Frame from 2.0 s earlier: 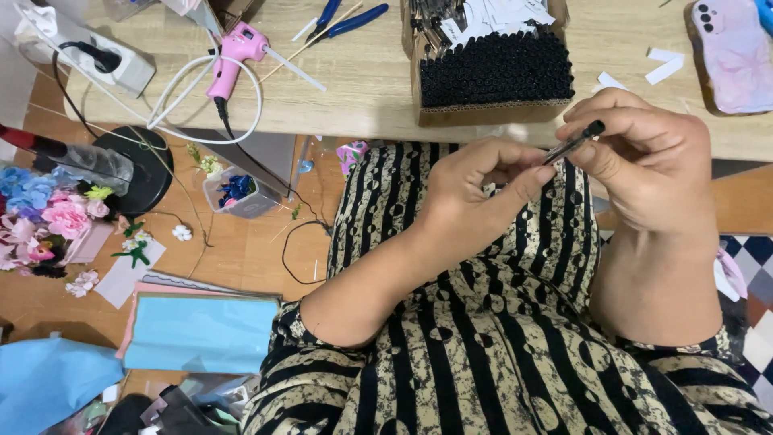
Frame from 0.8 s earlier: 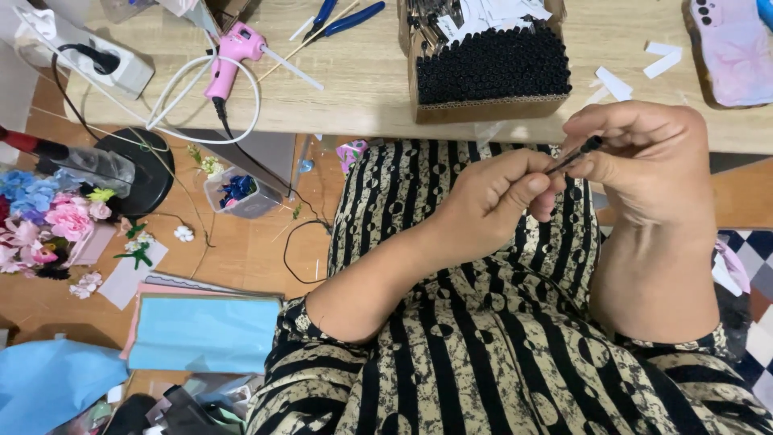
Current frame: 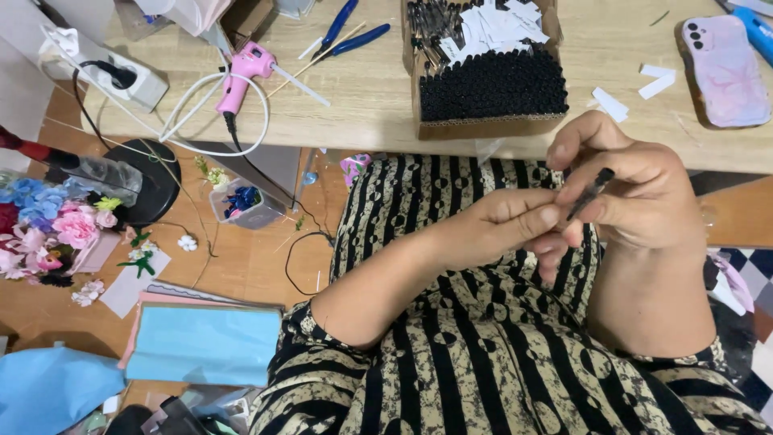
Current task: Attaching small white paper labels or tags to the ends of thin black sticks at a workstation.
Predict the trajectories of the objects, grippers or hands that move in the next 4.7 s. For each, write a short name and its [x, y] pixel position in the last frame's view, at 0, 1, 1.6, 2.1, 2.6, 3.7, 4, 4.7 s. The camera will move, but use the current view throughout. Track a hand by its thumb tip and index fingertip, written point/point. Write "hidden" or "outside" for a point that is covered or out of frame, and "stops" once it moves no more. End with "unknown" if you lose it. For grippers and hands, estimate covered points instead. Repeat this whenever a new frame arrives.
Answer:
thin black pen: [585, 199] [594, 61] [469, 4] hidden hidden hidden hidden hidden
small white paper label: hidden hidden hidden [496, 7] outside [540, 203] [534, 200] [525, 200]
left hand: [558, 221]/[581, 243] [443, 108]/[450, 78] [373, 68]/[358, 48] [373, 72]/[366, 58] [369, 72]/[370, 58] [536, 208]/[530, 203] [532, 200]/[520, 202] [521, 204]/[506, 207]
right hand: [582, 216]/[565, 196] [593, 53]/[616, 29] outside outside outside [551, 211]/[569, 156] [544, 206]/[563, 159] [533, 208]/[559, 164]

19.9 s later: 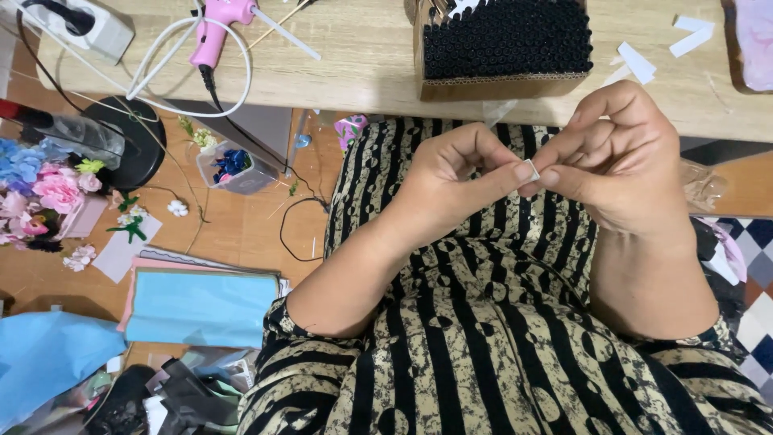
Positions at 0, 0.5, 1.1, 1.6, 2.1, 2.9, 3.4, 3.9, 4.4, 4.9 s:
small white paper label: [530, 172] [530, 170] [530, 168] [529, 169] [528, 169] [545, 136] [516, 152] [502, 134] [509, 140] [510, 128]
left hand: [528, 175]/[518, 175] [527, 174]/[518, 174] [528, 174]/[519, 170] [528, 174]/[519, 173] [527, 173]/[515, 174] [540, 161]/[541, 138] [527, 165]/[527, 147] [510, 152]/[510, 140] [520, 154]/[515, 146] [520, 161]/[516, 137]
right hand: [541, 178]/[574, 126] [541, 177]/[576, 124] [540, 175]/[578, 123] [540, 174]/[577, 134] [536, 174]/[578, 134] [554, 135]/[606, 117] [538, 155]/[546, 134] [528, 166]/[526, 155] stops

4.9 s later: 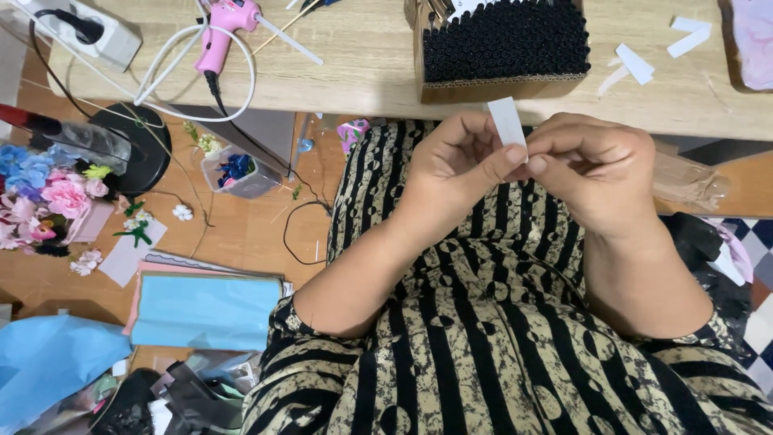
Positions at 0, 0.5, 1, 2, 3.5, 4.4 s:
small white paper label: [508, 128] [505, 128] [524, 122] [546, 128] [652, 141] hidden
left hand: [518, 160]/[514, 137] [516, 158]/[510, 139] [528, 161]/[517, 149] [508, 148]/[513, 144] [621, 126]/[625, 126] outside
right hand: [522, 164]/[524, 155] [519, 163]/[523, 155] [530, 157]/[537, 156] [521, 136]/[530, 129] [671, 148]/outside [665, 60]/[742, 1]

